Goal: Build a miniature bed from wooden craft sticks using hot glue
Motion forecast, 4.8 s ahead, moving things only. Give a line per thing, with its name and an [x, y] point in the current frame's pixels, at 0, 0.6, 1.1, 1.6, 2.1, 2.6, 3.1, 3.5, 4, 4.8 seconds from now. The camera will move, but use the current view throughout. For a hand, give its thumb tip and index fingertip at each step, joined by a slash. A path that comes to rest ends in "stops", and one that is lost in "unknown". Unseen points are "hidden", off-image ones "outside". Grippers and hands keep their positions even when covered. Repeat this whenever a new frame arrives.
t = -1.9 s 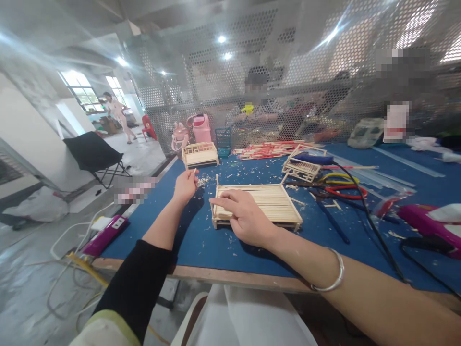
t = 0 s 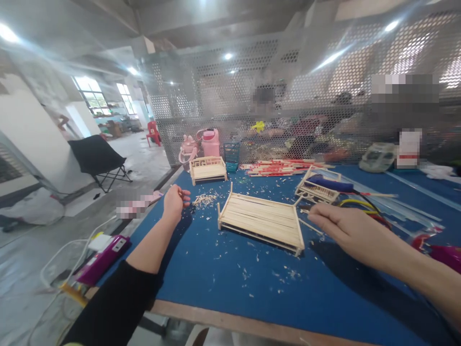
short wooden stick: hidden hidden hidden [237, 208] [258, 249] [258, 252] [264, 264] stops
left hand: [179, 183]/[182, 190] [191, 187]/[191, 193] [206, 188]/[206, 197] [220, 197]/[223, 173] [224, 209]/[222, 210] stops

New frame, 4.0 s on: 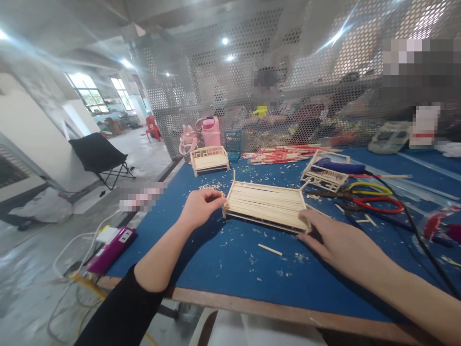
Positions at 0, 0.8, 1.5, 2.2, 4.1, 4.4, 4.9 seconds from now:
right hand: [303, 233]/[301, 226] [245, 190]/[229, 183] [236, 204]/[218, 190] [238, 205]/[217, 192] unknown

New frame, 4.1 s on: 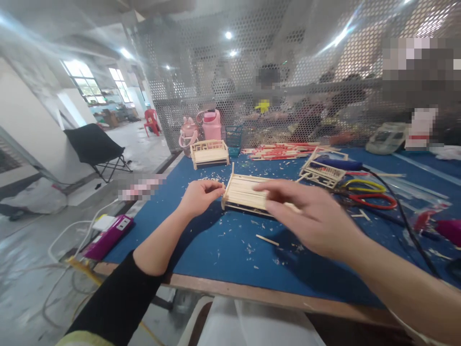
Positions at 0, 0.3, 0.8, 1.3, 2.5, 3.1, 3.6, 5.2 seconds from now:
blue hot glue gun: [340, 163] [340, 163] [340, 163] [340, 163] [340, 163] [340, 163] [335, 161] [323, 143]
left hand: [225, 191]/[225, 191] [225, 190]/[226, 190] [225, 189]/[226, 189] [216, 182]/[217, 178] [225, 190]/[224, 189] [204, 182]/[210, 180] [204, 184]/[211, 183] [205, 191]/[214, 189]

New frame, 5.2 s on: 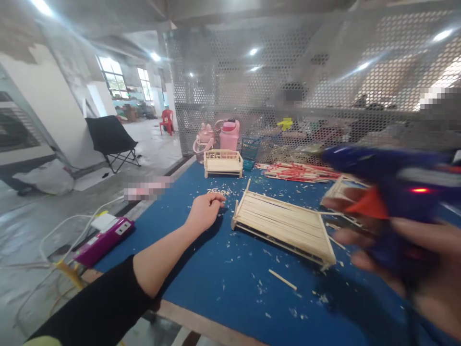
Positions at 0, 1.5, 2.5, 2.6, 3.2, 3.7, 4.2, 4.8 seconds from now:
large craft-stick bed frame: [282, 227] [282, 227] [282, 227] [282, 227] [282, 227] [282, 227] [277, 222] [273, 228]
blue hot glue gun: [393, 183] [278, 217] [295, 217] [287, 222] [365, 184] [352, 183] [342, 191] [338, 196]
left hand: [216, 203]/[226, 202] [229, 214]/[235, 207] [228, 214]/[234, 208] [227, 213]/[233, 206] [219, 211]/[224, 206] [233, 227]/[226, 227] [231, 222]/[230, 223] [231, 208]/[231, 209]
right hand: [349, 224]/[348, 221] [283, 223]/[281, 245] [297, 226]/[297, 246] [293, 231]/[291, 248] [330, 200]/[336, 207] [329, 200]/[330, 192] [323, 204]/[319, 200] [322, 211]/[322, 210]

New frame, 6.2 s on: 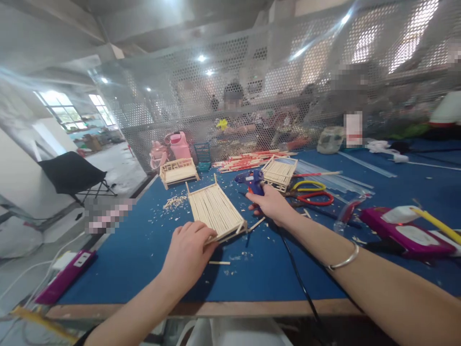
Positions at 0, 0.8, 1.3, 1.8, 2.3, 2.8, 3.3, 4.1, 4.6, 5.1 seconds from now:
blue hot glue gun: [251, 181] [250, 181] [248, 184] [251, 183] [243, 181] [239, 184] [240, 184] [270, 166] [269, 163] [260, 176]
left hand: [213, 242]/[215, 241] [234, 224]/[238, 225] [235, 222]/[239, 218] [234, 223]/[232, 216] [235, 225]/[236, 227] [236, 226]/[237, 228] [210, 221]/[213, 205] [196, 245]/[201, 241] [199, 251]/[208, 248] [204, 244]/[200, 231]
right hand: [246, 195]/[249, 192] [244, 197]/[247, 193] [243, 199]/[247, 197] [247, 198]/[251, 195] [233, 207]/[236, 196] [232, 210]/[234, 199] [229, 208]/[234, 198] [255, 174]/[260, 176] [256, 171]/[259, 174] [252, 200]/[256, 189]

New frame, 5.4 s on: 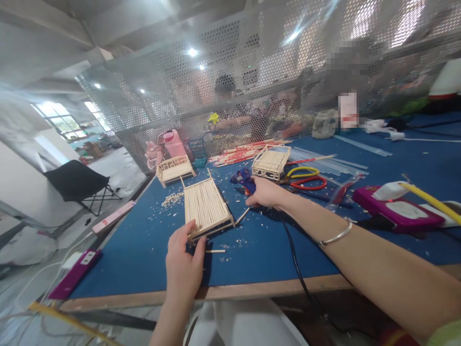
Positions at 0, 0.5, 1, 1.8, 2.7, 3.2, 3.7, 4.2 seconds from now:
blue hot glue gun: [244, 180] [242, 190] [242, 191] [250, 175] [251, 177] [251, 178] [271, 147] [267, 154]
left hand: [200, 236]/[195, 222] [197, 233]/[194, 223] [195, 236]/[192, 225] [161, 217]/[165, 209] [178, 183]/[179, 181] [181, 174]/[185, 185] stops
right hand: [247, 205]/[243, 190] [252, 212]/[241, 195] [252, 215]/[245, 201] [249, 192]/[249, 184] [247, 194]/[249, 188] [247, 194]/[249, 188] [258, 154]/[265, 152] [263, 160]/[268, 158]

